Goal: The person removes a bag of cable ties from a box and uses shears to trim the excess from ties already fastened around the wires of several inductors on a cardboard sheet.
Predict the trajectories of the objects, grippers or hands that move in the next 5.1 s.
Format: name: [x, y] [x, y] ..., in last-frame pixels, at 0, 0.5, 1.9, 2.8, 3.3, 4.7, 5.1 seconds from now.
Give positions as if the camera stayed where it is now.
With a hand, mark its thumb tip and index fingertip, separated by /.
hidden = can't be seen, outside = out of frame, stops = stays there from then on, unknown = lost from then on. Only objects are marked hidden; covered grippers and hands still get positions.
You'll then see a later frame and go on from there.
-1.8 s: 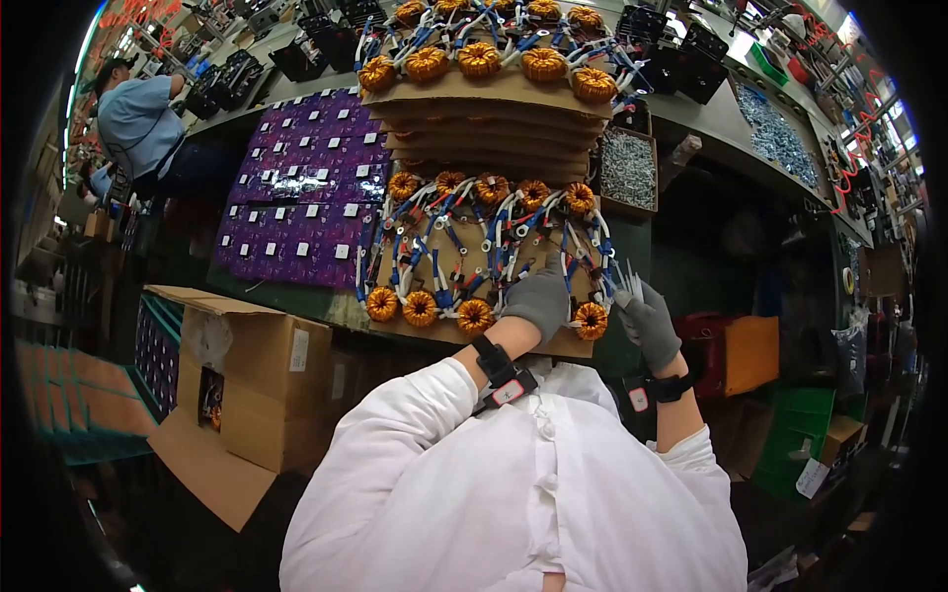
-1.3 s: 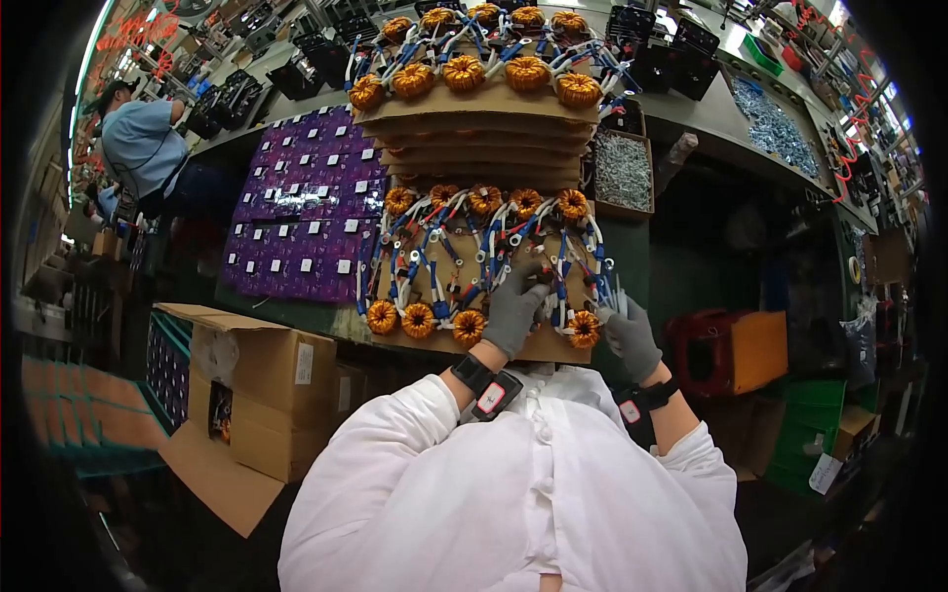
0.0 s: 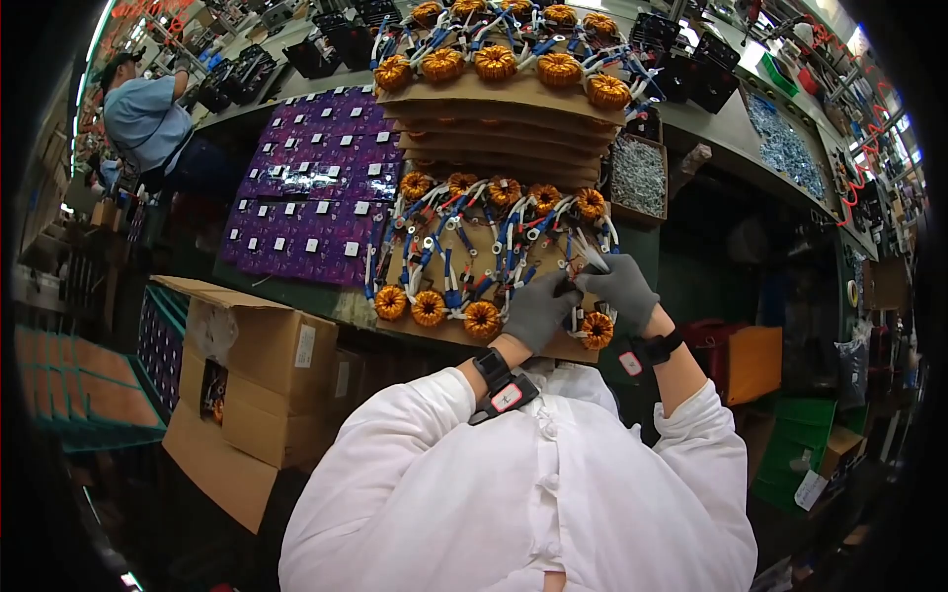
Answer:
bunch of white cable ties: [595, 259] [617, 248] [611, 243] [594, 252] [594, 254] [598, 264] [596, 269]

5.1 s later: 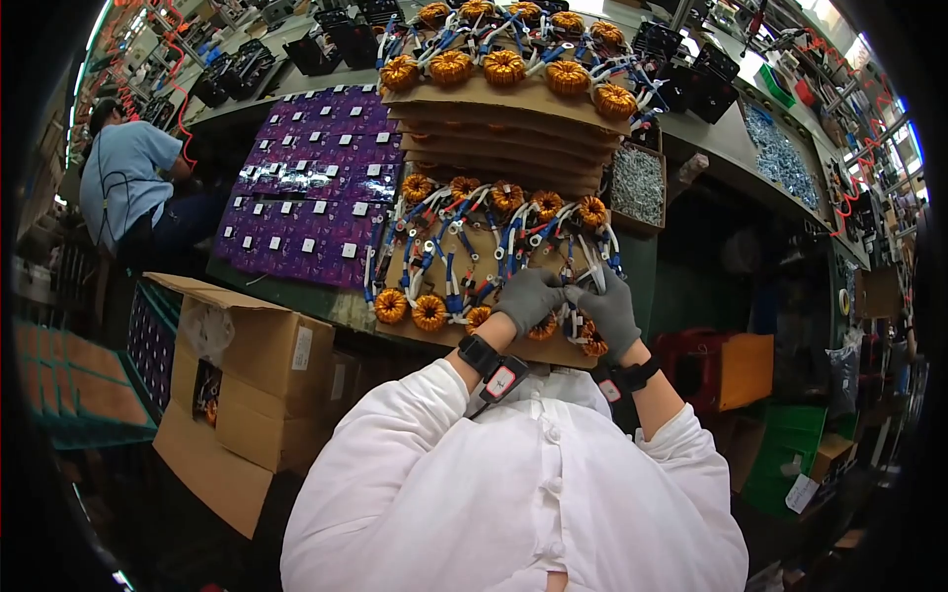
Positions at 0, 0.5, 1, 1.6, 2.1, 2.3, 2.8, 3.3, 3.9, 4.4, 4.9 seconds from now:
bunch of white cable ties: [598, 277] [608, 274] [613, 269] [606, 272] [605, 279] [625, 270] [628, 328] [672, 309] [668, 291] [640, 275] [653, 274]
left hand: [569, 292]/[558, 295] [566, 292]/[571, 292] [577, 289]/[573, 283] [579, 289]/[570, 284] [570, 288]/[563, 271] [570, 292]/[560, 275] [604, 316]/[598, 290] [616, 309]/[609, 298] [627, 314]/[613, 295] stops
right hand: [572, 288]/[577, 280] [583, 283]/[581, 275] [590, 271]/[595, 282] [583, 274]/[582, 276] [578, 283]/[579, 286] [599, 276]/[601, 279] [619, 326]/[612, 333] [652, 307]/[647, 311] [648, 308]/[647, 310] [635, 305]/[634, 304] [640, 301]/[637, 297]

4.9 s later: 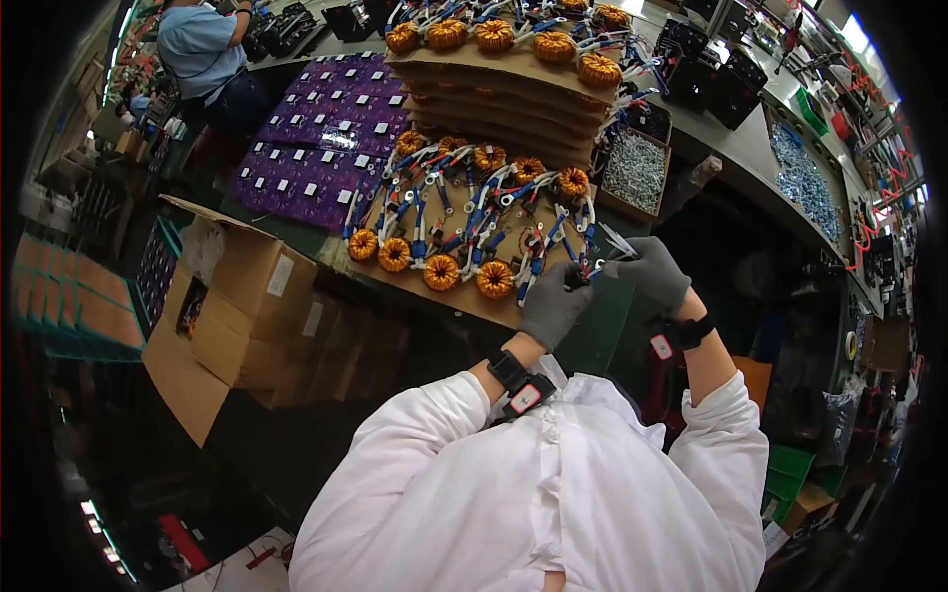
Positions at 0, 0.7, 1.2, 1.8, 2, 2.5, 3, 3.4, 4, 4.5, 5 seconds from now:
bunch of white cable ties: [622, 246] [613, 265] [631, 261] [627, 258] [625, 257] [615, 266] [572, 299] [603, 256] [606, 253] [617, 235] [610, 211]
left hand: [589, 287]/[577, 270] [583, 292]/[577, 298] [585, 287]/[588, 285] [587, 280]/[586, 281] [586, 279]/[585, 281] [571, 272]/[563, 257] [511, 281]/[507, 264] [518, 202]/[535, 191] [523, 219]/[538, 210] [556, 193]/[571, 198] [570, 187]/[574, 185]
right hand: [603, 271]/[603, 269] [585, 280]/[587, 274] [604, 265]/[606, 275] [599, 266]/[598, 268] [598, 268]/[597, 270] [588, 271]/[588, 274] [552, 310]/[568, 302] [593, 258]/[584, 255] [588, 243]/[585, 240] [594, 223]/[595, 221] [588, 207]/[587, 211]

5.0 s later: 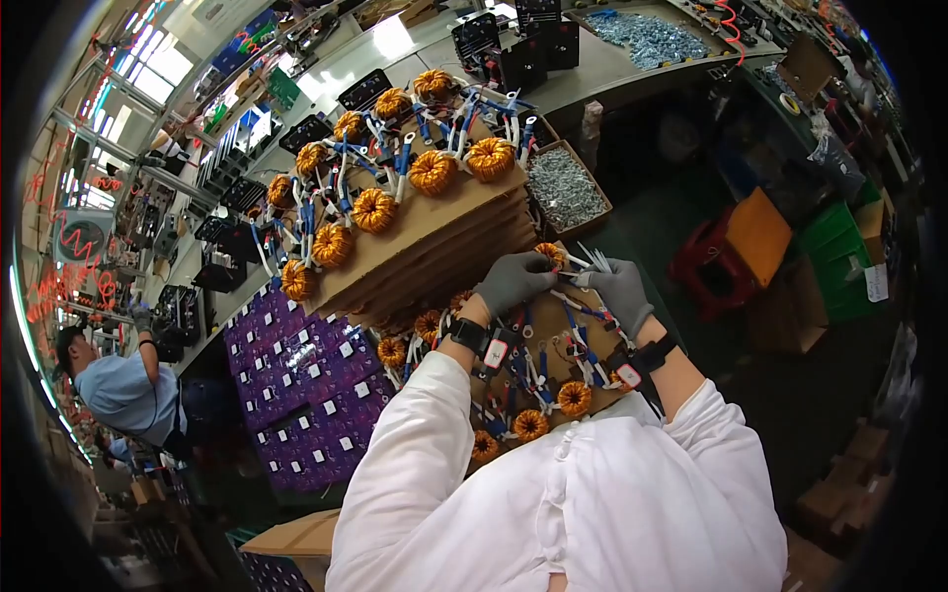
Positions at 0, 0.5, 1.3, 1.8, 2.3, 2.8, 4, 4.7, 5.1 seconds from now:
bunch of white cable ties: [598, 262] [575, 257] [562, 268] [573, 267] [573, 261] [580, 259] [584, 268] [563, 274] [571, 284]
left hand: [554, 276]/[548, 264] [546, 284]/[539, 263] [535, 282]/[531, 274] [539, 286]/[534, 282] [536, 276]/[538, 275] [543, 281]/[538, 281] [553, 300]/[556, 270] [488, 340]/[510, 331] [490, 346]/[501, 337]
right hand: [582, 277]/[582, 279] [562, 271]/[559, 273] [550, 282]/[557, 272] [549, 279]/[551, 268] [557, 275]/[554, 275] [561, 267]/[559, 276] [564, 273]/[564, 270] [546, 284]/[544, 285] [552, 299]/[548, 295]

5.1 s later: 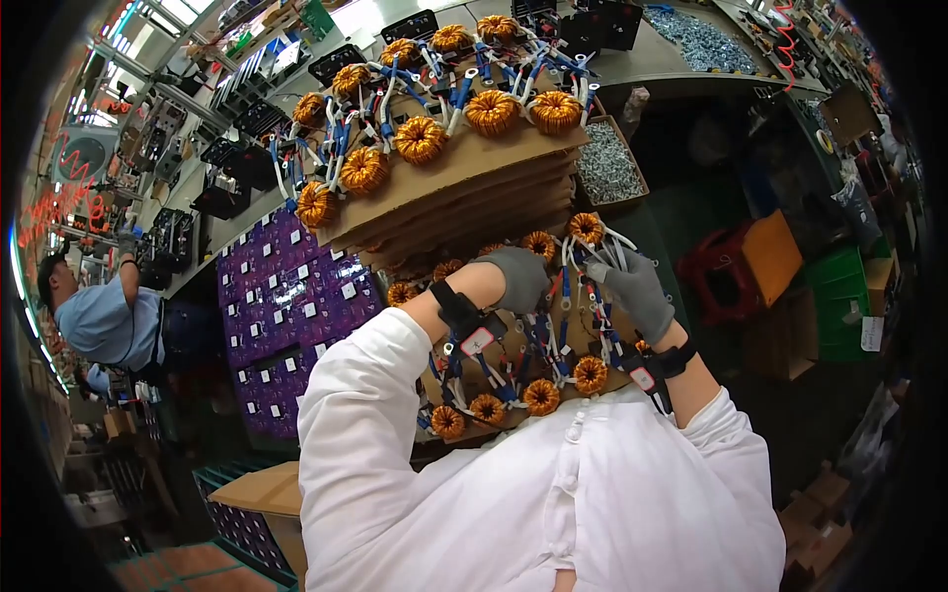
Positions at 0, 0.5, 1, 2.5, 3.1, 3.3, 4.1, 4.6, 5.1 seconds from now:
bunch of white cable ties: [615, 256] [616, 259] [598, 259] [574, 243] [562, 245] [581, 246] [562, 251] [573, 242] [582, 241]
left hand: [516, 306]/[526, 300] [518, 313]/[534, 294] [551, 275]/[542, 250] [553, 276]/[545, 251] [551, 276]/[544, 251] [551, 274]/[542, 248] [531, 271]/[528, 259] [538, 268]/[540, 268] [541, 271]/[542, 268]
right hand: [595, 268]/[589, 263] [595, 265]/[588, 267] [582, 270]/[576, 269] [565, 254]/[567, 270] [556, 258]/[564, 269] [567, 261]/[574, 265] [550, 265]/[563, 264] [556, 252]/[559, 264] [562, 252]/[560, 259]

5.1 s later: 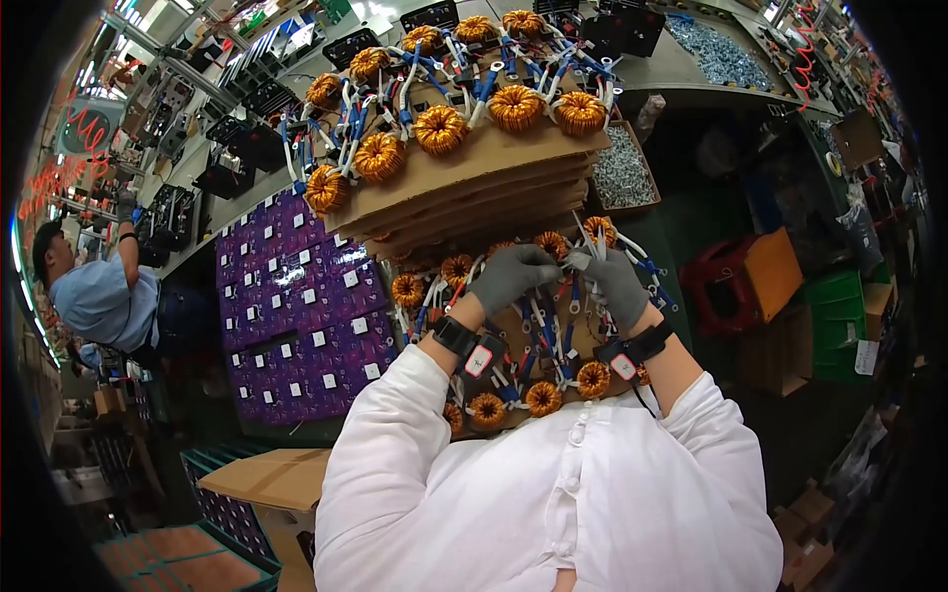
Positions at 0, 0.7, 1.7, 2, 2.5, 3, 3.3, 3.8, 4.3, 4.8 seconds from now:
bunch of white cable ties: [597, 246] [596, 246] [621, 242] [606, 254] [590, 264] [566, 276] [599, 261] [572, 245] [543, 231] [523, 237]
left hand: [553, 272]/[554, 270] [554, 270]/[549, 269] [569, 303]/[565, 271] [567, 308]/[557, 283] [450, 244]/[465, 248] [465, 302]/[484, 284] [491, 308]/[501, 284] [509, 266]/[500, 239] [506, 267]/[496, 238] [499, 265]/[497, 244]
right hand: [576, 255]/[572, 262] [577, 254]/[573, 258] [590, 256]/[586, 256] [583, 265]/[578, 267] [559, 283]/[550, 288] [546, 290]/[539, 294] [571, 272]/[562, 274] [551, 258]/[549, 262] [526, 251]/[531, 257] [512, 257]/[521, 257]

